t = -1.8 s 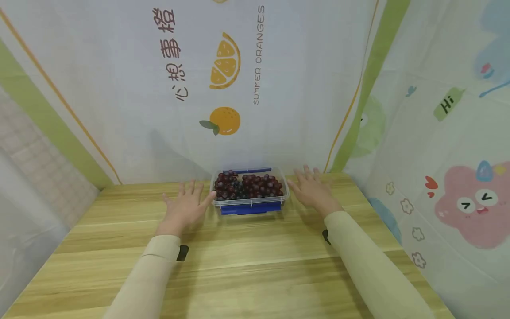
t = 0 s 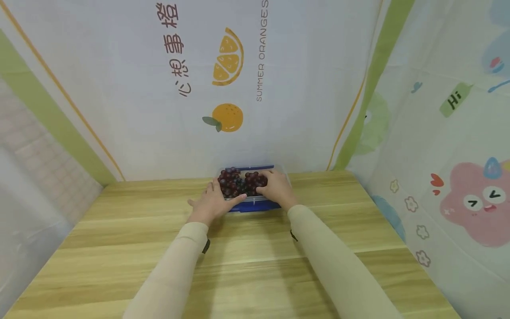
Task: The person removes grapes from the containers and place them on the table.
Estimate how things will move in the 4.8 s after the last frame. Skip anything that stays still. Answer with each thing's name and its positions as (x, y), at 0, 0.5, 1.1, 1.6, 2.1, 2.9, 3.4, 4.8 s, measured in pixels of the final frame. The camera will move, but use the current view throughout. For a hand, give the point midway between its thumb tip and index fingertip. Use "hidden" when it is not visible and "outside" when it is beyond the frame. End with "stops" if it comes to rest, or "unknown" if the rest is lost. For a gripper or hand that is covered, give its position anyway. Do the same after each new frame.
bunch of red grapes: (256, 182) (256, 182) (253, 180) (254, 183) (255, 179) (259, 173) (271, 163) (300, 178)
right hand: (253, 181) (254, 182) (252, 183) (254, 185) (253, 181) (254, 167) (268, 155) (297, 169)

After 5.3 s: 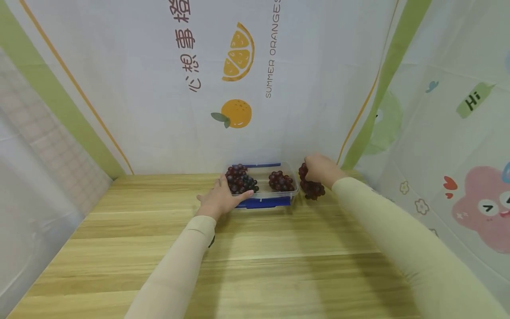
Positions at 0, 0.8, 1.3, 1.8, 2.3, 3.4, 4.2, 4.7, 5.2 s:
bunch of red grapes: (281, 182) (281, 182) (281, 182) (281, 182) (281, 182) (281, 182) (281, 182) (281, 182) (267, 180)
right hand: (306, 174) (307, 179) (307, 182) (302, 182) (306, 181) (301, 186) (293, 172) (267, 180) (263, 184)

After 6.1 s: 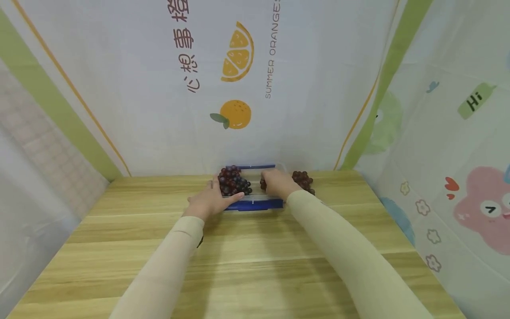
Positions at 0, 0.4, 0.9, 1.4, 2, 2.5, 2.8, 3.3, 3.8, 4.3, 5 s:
bunch of red grapes: (268, 183) (270, 182) (273, 178) (274, 175) (287, 167) (303, 162) (314, 163) (328, 167) (341, 177) (343, 184) (348, 192)
right hand: (262, 187) (263, 182) (263, 172) (264, 165) (277, 156) (293, 152) (303, 152) (318, 156) (331, 167) (335, 173) (341, 182)

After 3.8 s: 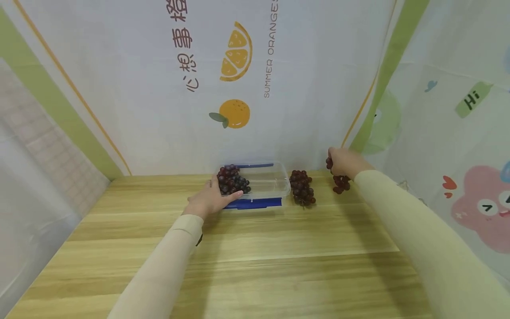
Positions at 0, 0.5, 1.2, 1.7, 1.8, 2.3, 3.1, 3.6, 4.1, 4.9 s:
bunch of red grapes: (339, 176) (341, 183) (346, 191) stops
right hand: (330, 166) (334, 173) (340, 181) (337, 185) (337, 190) (337, 191) (333, 179) (328, 171) (307, 167) (261, 168)

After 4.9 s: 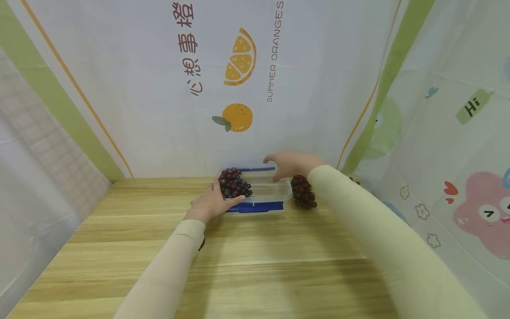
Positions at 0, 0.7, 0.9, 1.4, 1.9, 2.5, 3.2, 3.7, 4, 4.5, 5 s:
right hand: (263, 172) (232, 187) (228, 189) (223, 191) (221, 193) (222, 193) (223, 193) (222, 192) (222, 192) (224, 192) (226, 178)

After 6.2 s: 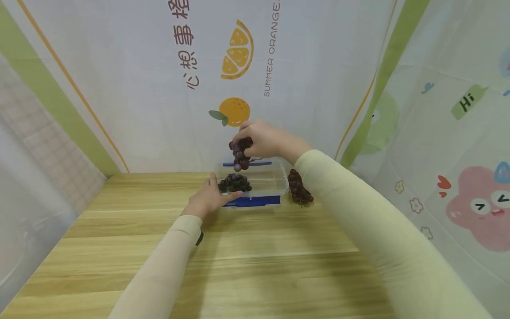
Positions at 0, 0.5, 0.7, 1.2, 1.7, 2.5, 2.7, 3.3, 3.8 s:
bunch of purple-red grapes: (241, 152) (257, 145) (263, 151) (277, 172) (291, 195) (308, 227) (309, 228) stops
right hand: (235, 148) (253, 141) (260, 145) (277, 168) (292, 192) (305, 224) (308, 227) (310, 231) (307, 239)

